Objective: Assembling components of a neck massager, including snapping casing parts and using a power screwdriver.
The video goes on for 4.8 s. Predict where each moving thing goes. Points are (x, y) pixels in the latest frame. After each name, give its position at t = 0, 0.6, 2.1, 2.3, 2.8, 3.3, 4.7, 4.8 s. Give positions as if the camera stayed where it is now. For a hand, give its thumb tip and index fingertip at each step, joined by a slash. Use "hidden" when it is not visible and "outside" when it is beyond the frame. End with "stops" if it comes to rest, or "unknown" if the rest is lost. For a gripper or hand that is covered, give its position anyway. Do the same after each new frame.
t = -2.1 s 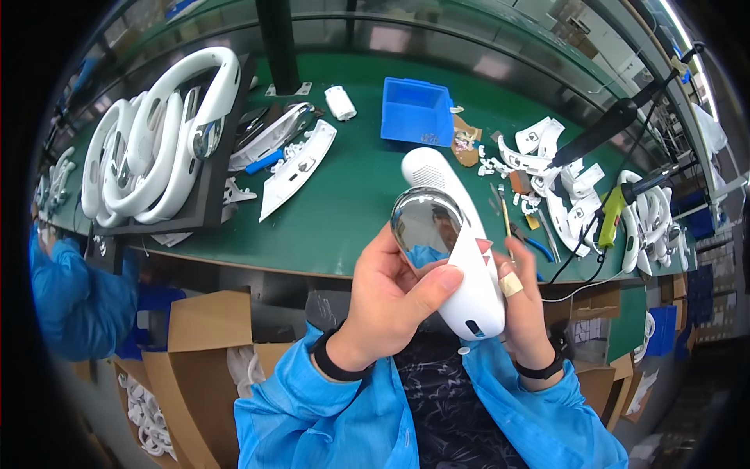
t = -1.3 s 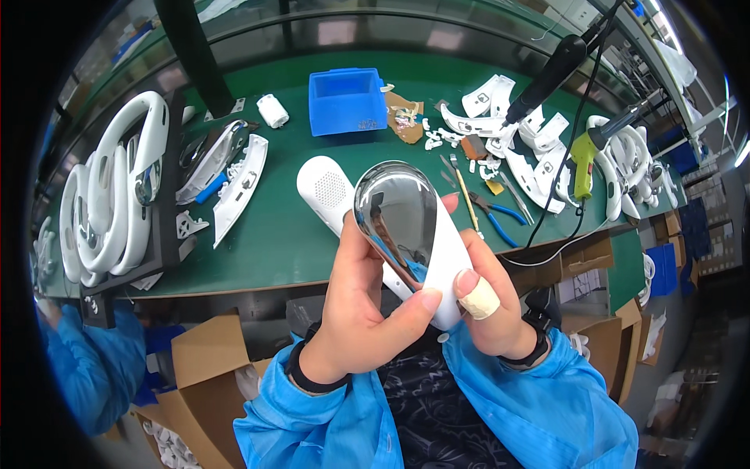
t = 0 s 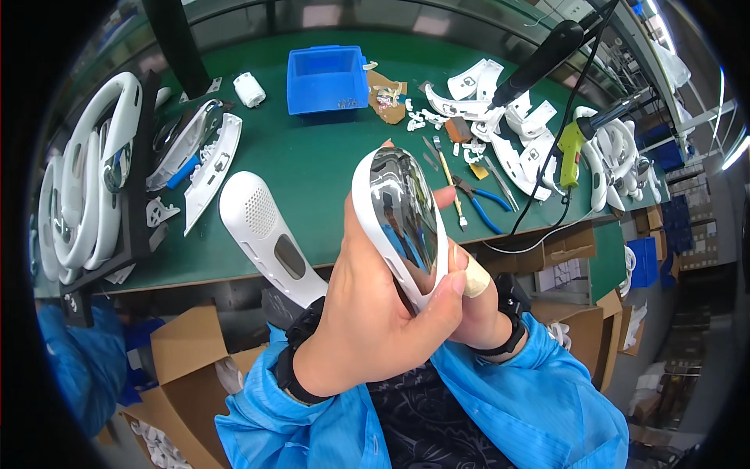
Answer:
white U-shaped neck massager: (393, 240) (395, 241) (465, 217) (454, 238) (370, 302) (353, 320) (384, 326) (379, 305)
left hand: (454, 276)/(398, 164) (450, 275)/(405, 165) (184, 147)/(238, 78) (158, 148)/(182, 119) (348, 327)/(355, 210) (237, 421)/(377, 264) (378, 361)/(359, 256) (343, 304)/(368, 165)
right hand: (448, 244)/(388, 220) (447, 249)/(386, 225) (522, 179)/(446, 203) (511, 150)/(426, 227) (416, 245)/(376, 257) (394, 347)/(389, 266) (396, 236)/(371, 269) (415, 217)/(390, 258)

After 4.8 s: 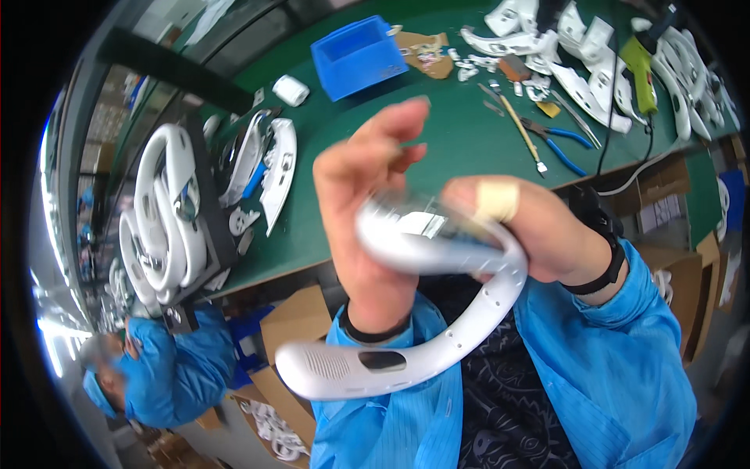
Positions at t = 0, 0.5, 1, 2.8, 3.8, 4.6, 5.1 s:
white U-shaped neck massager: (439, 281) (444, 240) (445, 252) (455, 226) (469, 228) (414, 180) (447, 171)
left hand: (352, 306)/(387, 147) (306, 230)/(437, 192) (334, 250)/(433, 211) (282, 242)/(339, 239) (285, 242)/(337, 238) (360, 147)/(348, 72) (331, 101)/(346, 67)
right hand: (465, 184)/(450, 229) (537, 113)/(500, 150) (551, 117)/(503, 155) (491, 159)/(454, 214) (505, 152)/(467, 210) (658, 163)/(522, 134) (582, 268)/(499, 199)

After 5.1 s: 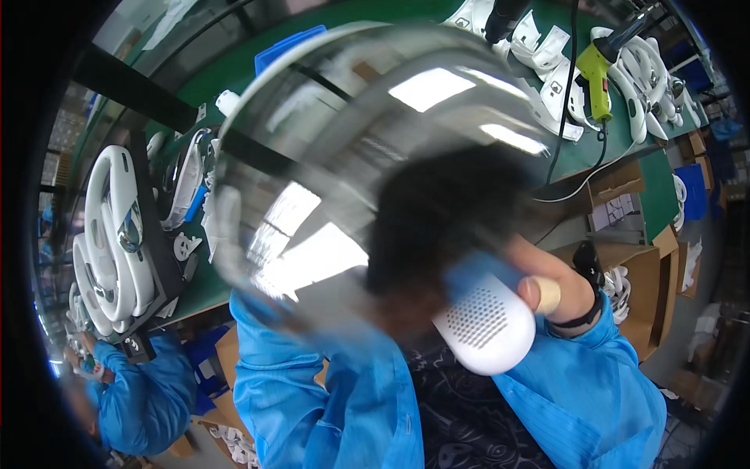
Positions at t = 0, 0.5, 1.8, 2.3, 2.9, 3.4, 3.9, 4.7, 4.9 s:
white U-shaped neck massager: (387, 193) (366, 184) (406, 161) (400, 238) (399, 198) (393, 193) (387, 197) (398, 186) (395, 187)
black power screwdriver: (504, 16) (504, 16) (504, 16) outside outside outside (537, 0) (492, 53) (451, 87)
left hand: (266, 120)/(285, 81) (372, 101)/(359, 65) (388, 120)/(388, 79) (403, 170)/(389, 153) (375, 134)/(367, 108) (357, 120)/(334, 104) (370, 120)/(355, 118) (391, 103)/(378, 80) (387, 97)/(377, 82)
right hand: (536, 292)/(443, 219) (511, 276)/(434, 230) (644, 86)/(615, 76) outside outside outside outside (637, 56)/outside (625, 120)/(398, 16)

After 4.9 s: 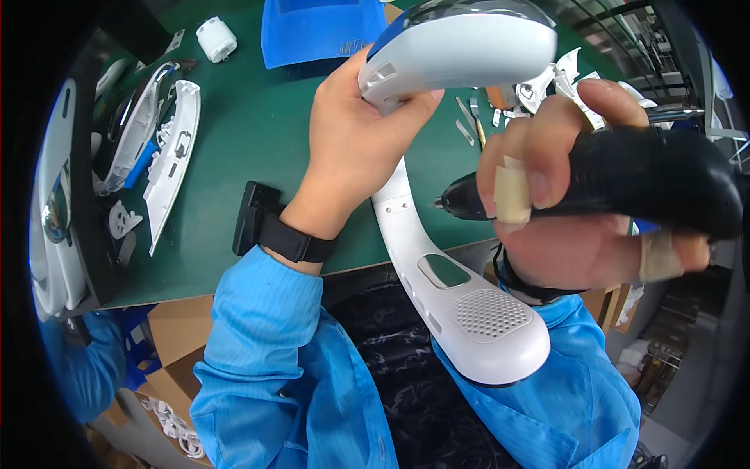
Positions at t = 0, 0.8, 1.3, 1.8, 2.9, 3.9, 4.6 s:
white U-shaped neck massager: (410, 205) (409, 213) (403, 204) (423, 206) (400, 200) (398, 215) (394, 211)
black power screwdriver: (604, 178) (529, 195) (566, 166) (673, 71) (594, 181) (512, 198) (514, 186)
left hand: (435, 92)/(425, 67) (436, 91)/(428, 65) (434, 89)/(420, 62) (445, 130)/(435, 99) (422, 79)/(421, 58) (429, 82)/(416, 60) (418, 80)/(418, 58)
right hand: (696, 281)/(590, 49) (645, 312)/(514, 155) (692, 268)/(601, 97) (728, 156)/(646, 19) (672, 266)/(551, 96) (625, 319)/(476, 153) (652, 295)/(506, 129)

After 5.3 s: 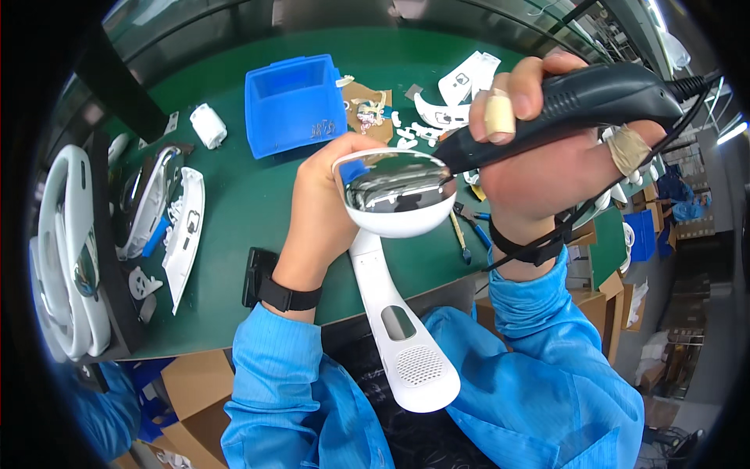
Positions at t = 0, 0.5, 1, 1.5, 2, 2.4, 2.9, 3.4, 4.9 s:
white U-shaped neck massager: (384, 252) (374, 261) (367, 262) (367, 255) (365, 256) (362, 251) (383, 350) (421, 289) (406, 203)
black power screwdriver: (562, 111) (558, 95) (564, 100) (539, 79) (554, 71) (564, 70) stops
left hand: (389, 179)/(385, 158) (403, 181)/(390, 165) (405, 186)/(388, 165) (397, 191)/(384, 158) (389, 181)/(380, 157) (383, 183)/(371, 165) (395, 254)/(419, 286) (343, 298)/(312, 215) (363, 253)/(343, 229)
right hand: (664, 164)/(562, 52) (668, 127)/(537, 23) (674, 134)/(537, 37) (656, 100)/(508, 13) (615, 59)/(538, 27) (621, 137)/(608, 118) (404, 342)/(388, 280) (408, 342)/(390, 286) (411, 282)/(407, 247)

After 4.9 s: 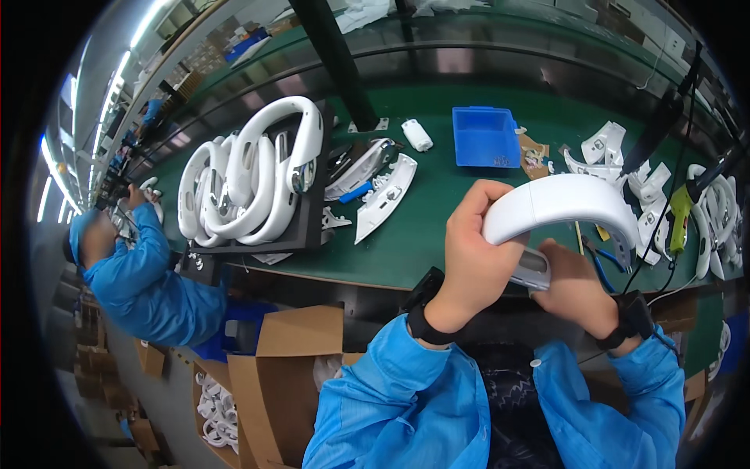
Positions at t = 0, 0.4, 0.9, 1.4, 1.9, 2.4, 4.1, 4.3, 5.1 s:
white U-shaped neck massager: (551, 213) (565, 248) (546, 205) (575, 241) (561, 220) (511, 207) (525, 241) (533, 241) (645, 165)
massager casing piece with circuit board and battery: hidden hidden hidden hidden hidden hidden hidden (543, 284) (493, 251)
left hand: (524, 224)/(518, 203) (540, 281)/(537, 256) (531, 239)/(520, 224) (542, 281)/(543, 251) (531, 261)/(526, 237) (500, 236)/(492, 224) (557, 275)/(504, 174) (547, 276)/(498, 181) (468, 253)/(432, 165)
right hand: (539, 287)/(543, 258) (550, 312)/(538, 279) (549, 282)/(543, 250) (548, 323)/(535, 297) (550, 315)/(541, 279) (541, 317)/(532, 291) (551, 307)/(565, 259) (562, 308)/(574, 260) (641, 232)/(641, 181)

